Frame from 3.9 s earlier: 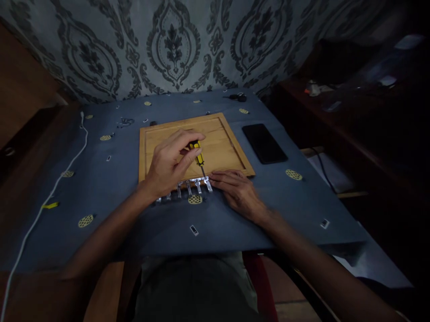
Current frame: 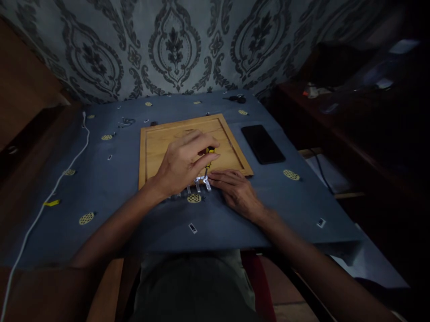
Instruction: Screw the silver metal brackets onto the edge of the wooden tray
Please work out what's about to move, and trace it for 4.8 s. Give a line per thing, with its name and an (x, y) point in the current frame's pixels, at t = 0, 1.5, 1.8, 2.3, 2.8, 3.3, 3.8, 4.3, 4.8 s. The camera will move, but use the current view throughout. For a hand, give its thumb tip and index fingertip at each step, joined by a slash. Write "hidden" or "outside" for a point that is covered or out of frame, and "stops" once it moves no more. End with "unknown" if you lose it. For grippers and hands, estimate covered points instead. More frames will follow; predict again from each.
left hand: (218, 152)/(217, 150) (214, 151)/(216, 144) (214, 150)/(215, 145) (216, 152)/(214, 147) (219, 156)/(222, 153) (219, 157)/(225, 155) (220, 158)/(226, 153) (221, 158)/(226, 156) (212, 146)/(217, 143)

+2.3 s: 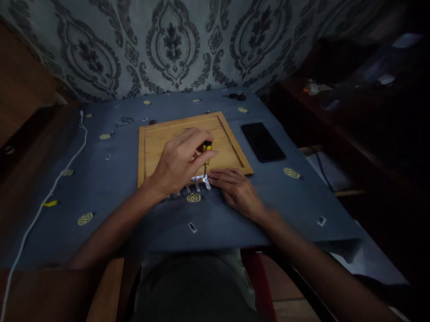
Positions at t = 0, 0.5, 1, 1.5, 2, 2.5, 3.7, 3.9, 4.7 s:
yellow-handled screwdriver: (207, 159) (211, 159) (211, 162) (211, 161) (210, 162) (204, 155) (189, 141) (175, 132) (204, 156)
left hand: (215, 150)/(213, 146) (218, 154)/(222, 151) (219, 155)/(225, 153) (220, 156)/(225, 151) (221, 157)/(226, 155) (211, 144)/(216, 141) (196, 126)/(200, 121) (179, 115)/(180, 103) (213, 145)/(224, 142)

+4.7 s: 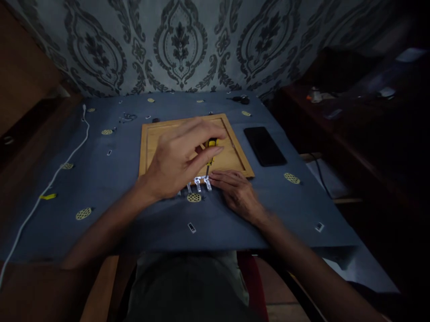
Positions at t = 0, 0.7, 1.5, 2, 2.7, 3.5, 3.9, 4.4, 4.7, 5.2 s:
left hand: (221, 145)/(231, 143) (221, 153)/(229, 149) (219, 151)/(225, 149) (220, 154)/(227, 150) (226, 151)/(220, 148) (227, 154)/(219, 150) (226, 154)/(220, 151) (228, 154)/(217, 154) (226, 151)/(216, 153) (223, 152)/(220, 151)

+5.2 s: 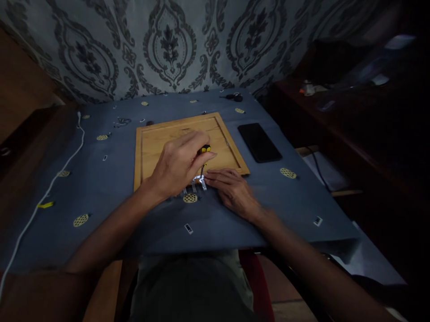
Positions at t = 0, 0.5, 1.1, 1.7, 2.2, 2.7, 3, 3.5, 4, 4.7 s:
yellow-handled screwdriver: (204, 157) (198, 150) (204, 159) (204, 160) (204, 162) (203, 162) (203, 163) (207, 151) (183, 156) (185, 163)
left hand: (212, 152)/(209, 151) (205, 136)/(197, 135) (211, 152)/(207, 153) (212, 153)/(208, 153) (207, 154)/(220, 142) (208, 154)/(212, 149) (208, 154)/(212, 148) (205, 137)/(211, 129) (176, 156)/(175, 152) (160, 162)/(162, 160)

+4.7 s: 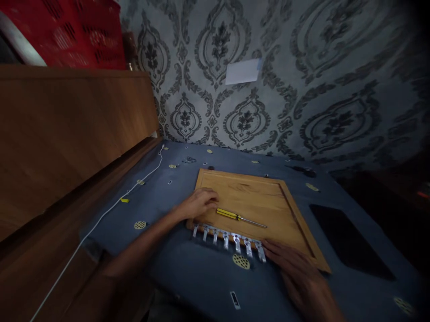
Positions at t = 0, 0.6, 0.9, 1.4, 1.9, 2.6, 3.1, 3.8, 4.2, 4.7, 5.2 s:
left hand: (216, 206)/(217, 205) (184, 167)/(182, 161) (185, 170)/(183, 165) (180, 170)/(178, 166) (181, 174)/(179, 169) (184, 172)/(181, 167) (246, 217)/(243, 215) (261, 243)/(264, 247) (261, 244)/(265, 250) (267, 243)/(270, 247) (267, 245)/(266, 252)

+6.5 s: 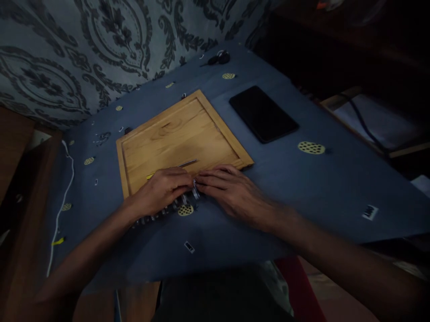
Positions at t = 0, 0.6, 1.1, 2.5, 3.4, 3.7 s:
left hand: (194, 184)/(191, 192) (194, 186)/(191, 190) (193, 186)/(194, 189) (192, 186)/(194, 190) (177, 186)/(194, 185) (176, 184)/(195, 189)

